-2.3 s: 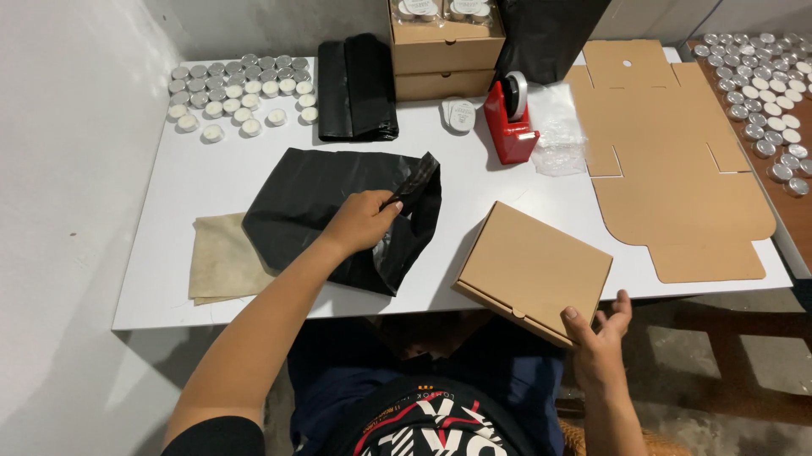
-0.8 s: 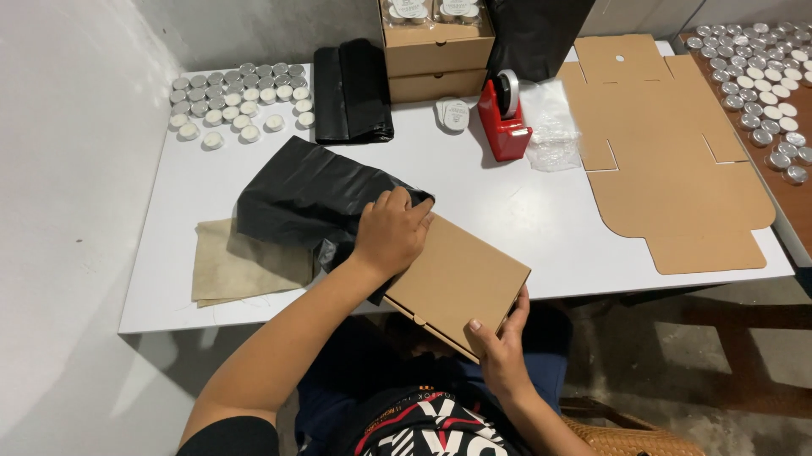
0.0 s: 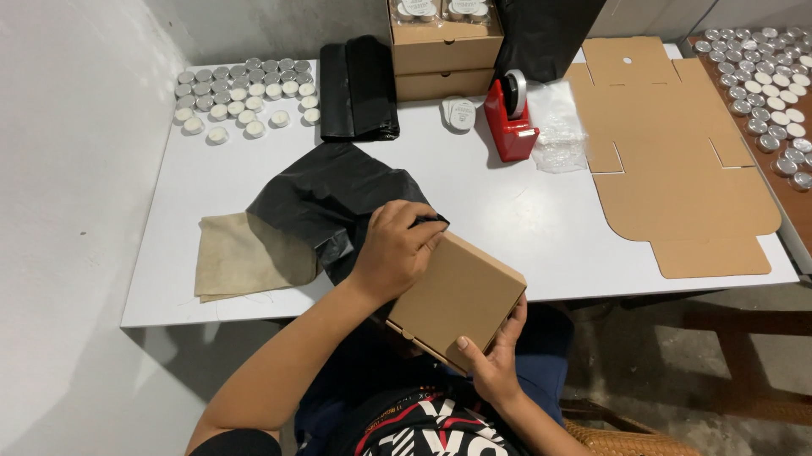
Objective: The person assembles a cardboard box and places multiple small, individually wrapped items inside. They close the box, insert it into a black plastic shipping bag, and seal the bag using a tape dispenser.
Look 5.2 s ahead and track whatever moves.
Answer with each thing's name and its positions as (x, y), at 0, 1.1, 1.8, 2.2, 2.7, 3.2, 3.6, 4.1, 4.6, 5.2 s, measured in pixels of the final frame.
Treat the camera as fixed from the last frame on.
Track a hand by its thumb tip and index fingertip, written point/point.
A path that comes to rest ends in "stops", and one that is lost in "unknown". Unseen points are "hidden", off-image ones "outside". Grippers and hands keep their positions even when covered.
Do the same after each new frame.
black plastic shipping bag: (332, 209) (357, 224) (342, 233) (356, 235) (382, 219) (395, 226) (411, 229) (405, 231) (381, 223) (357, 236)
closed brown cardboard box: (457, 299) (466, 291) (456, 305) (461, 309) (477, 299) (480, 300) (486, 305) (485, 302) (473, 303) (472, 313)
left hand: (439, 237)/(444, 228) (426, 291)/(438, 286) (477, 241)/(462, 250) (468, 263)/(465, 243) (421, 294)/(430, 271) (437, 312)/(445, 311) (412, 312)/(396, 291) (422, 320)/(421, 314) (442, 294)/(451, 265) (489, 281)/(472, 228)
right hand: (464, 337)/(522, 291) (470, 327)/(515, 290) (462, 337)/(507, 294) (460, 340)/(508, 295) (481, 328)/(523, 298) (482, 323)/(516, 296) (496, 324)/(513, 292) (488, 320)/(518, 286) (468, 329)/(513, 295) (459, 336)/(508, 298)

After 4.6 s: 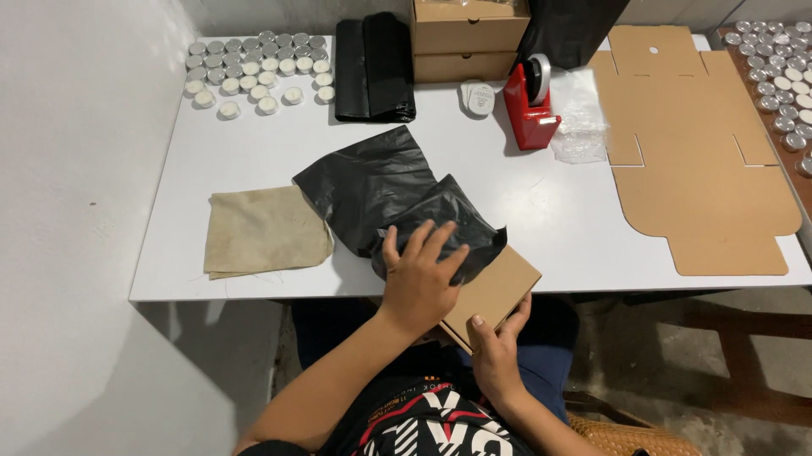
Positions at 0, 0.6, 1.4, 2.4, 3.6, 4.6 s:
black plastic shipping bag: (396, 206) (372, 218) (396, 212) (422, 210) (379, 225) (415, 216)
closed brown cardboard box: (485, 291) (483, 301) (503, 306) (510, 299) (497, 298) (483, 301)
left hand: (454, 281)/(466, 252) (504, 270)/(490, 215) (523, 240)/(507, 249) (483, 287)/(489, 284) (506, 234)/(502, 247) (467, 331)/(433, 302)
right hand: (480, 317)/(525, 285) (470, 324)/(519, 288) (481, 337)/(548, 310) (486, 320)/(543, 298) (474, 318)/(527, 287) (478, 316)/(518, 277)

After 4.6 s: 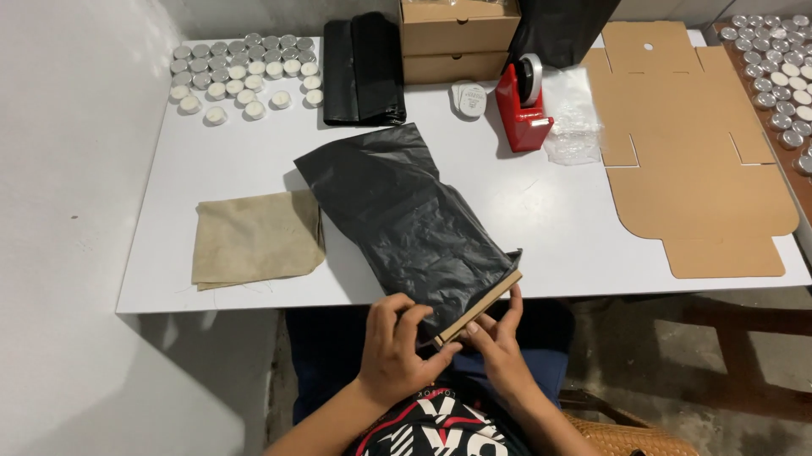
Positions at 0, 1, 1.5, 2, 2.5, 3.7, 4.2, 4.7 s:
black plastic shipping bag: (406, 225) (410, 213) (426, 215) (433, 221) (435, 252) (424, 251) stops
closed brown cardboard box: (478, 308) (416, 315) (422, 320) (432, 324) hidden hidden hidden hidden
left hand: (461, 342)/(426, 313) (413, 322)/(372, 299) (361, 298)/(366, 270) (373, 287)/(370, 272) (379, 319)/(382, 321) (395, 328)/(389, 338) (406, 347)/(391, 349) (389, 339)/(391, 358)
right hand: (473, 324)/(513, 283) (472, 300)/(471, 299) (483, 303)/(482, 304) (497, 306)/(489, 307) (519, 342)/(519, 327) (450, 351)/(456, 371) (377, 430)/(387, 444) (422, 347)/(426, 355)

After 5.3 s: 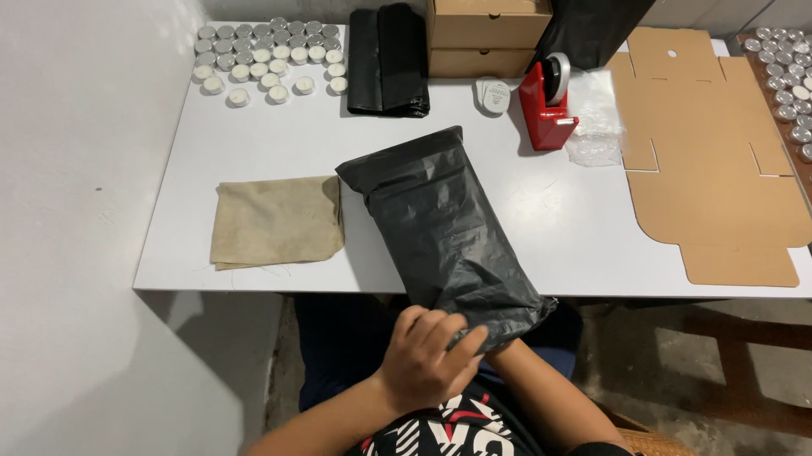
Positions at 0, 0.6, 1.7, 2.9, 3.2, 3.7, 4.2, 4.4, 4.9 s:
black plastic shipping bag: (444, 238) (451, 236) (450, 245) (435, 236) (432, 235) (427, 233) (430, 237) (430, 242) (429, 245)
left hand: (475, 347)/(482, 330) (498, 335)/(502, 350) (457, 384)/(443, 360) (347, 148)/(350, 160) (354, 138)/(335, 152) (383, 283)/(358, 249) (359, 308)/(374, 280) (361, 306)/(383, 310) (364, 304)/(368, 309)
right hand: (447, 382)/(448, 387) (491, 421)/(490, 424) (505, 366)/(499, 367) (508, 280)/(519, 251) (493, 305)/(510, 259) (492, 283)/(507, 250) (523, 306)/(519, 265) (524, 324)/(509, 283) (519, 300)/(504, 299)

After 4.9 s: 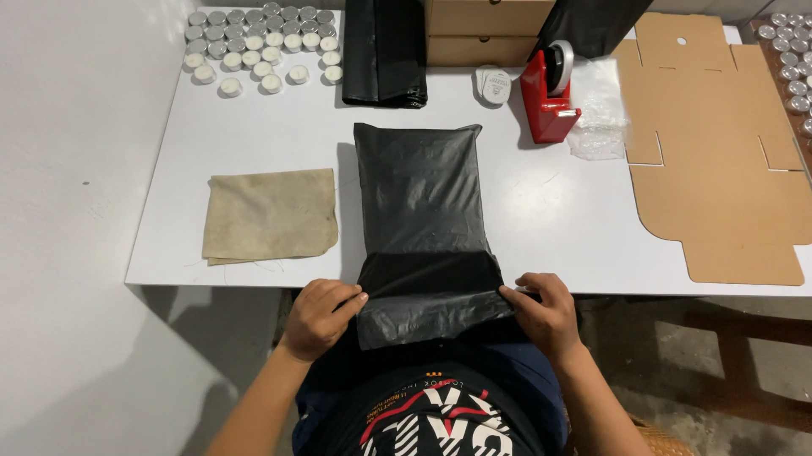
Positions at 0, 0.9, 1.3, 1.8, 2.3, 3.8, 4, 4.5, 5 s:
black plastic shipping bag: (426, 234) (425, 244) (450, 199) (459, 140) (464, 161) (462, 169) (466, 177) (457, 181) (456, 177)
left hand: (359, 294)/(364, 300) (368, 293)/(371, 287) (371, 149)/(367, 151) (372, 96)/(359, 100) (397, 118)/(384, 87) (354, 115)/(370, 165) (392, 162)/(373, 208) (393, 206)/(378, 230) (383, 203)/(366, 229)
right hand: (518, 291)/(502, 290) (490, 284)/(485, 285) (559, 164)/(551, 168) (579, 108)/(577, 108) (578, 116)/(604, 104) (616, 142)/(588, 165) (578, 174)/(569, 214) (541, 210)/(528, 234) (532, 225)/(529, 242)

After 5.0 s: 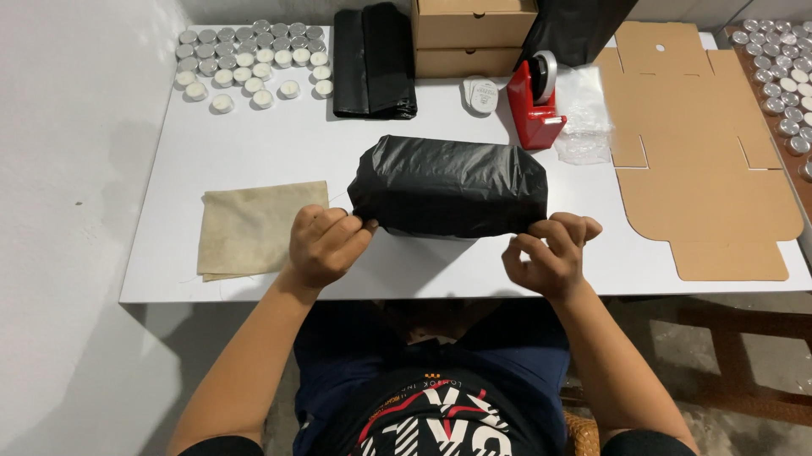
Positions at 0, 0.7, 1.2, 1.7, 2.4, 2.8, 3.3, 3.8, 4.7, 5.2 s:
strip of clear tape: hidden hidden hidden hidden hidden (553, 111) (555, 130) (558, 156) (435, 234) hidden
left hand: (377, 213)/(361, 240) (392, 261)/(369, 260) (429, 232)/(427, 223) (424, 226)/(422, 219) (426, 223)/(426, 227) stops
right hand: (524, 231)/(521, 248) (509, 222)/(516, 222) (511, 221)/(520, 219) (510, 227)/(529, 202) (552, 108)/(551, 115) (557, 116)/(552, 125) (548, 139)/(546, 144) (551, 150)/(549, 157) (441, 221)/(436, 229) (445, 218)/(440, 231)

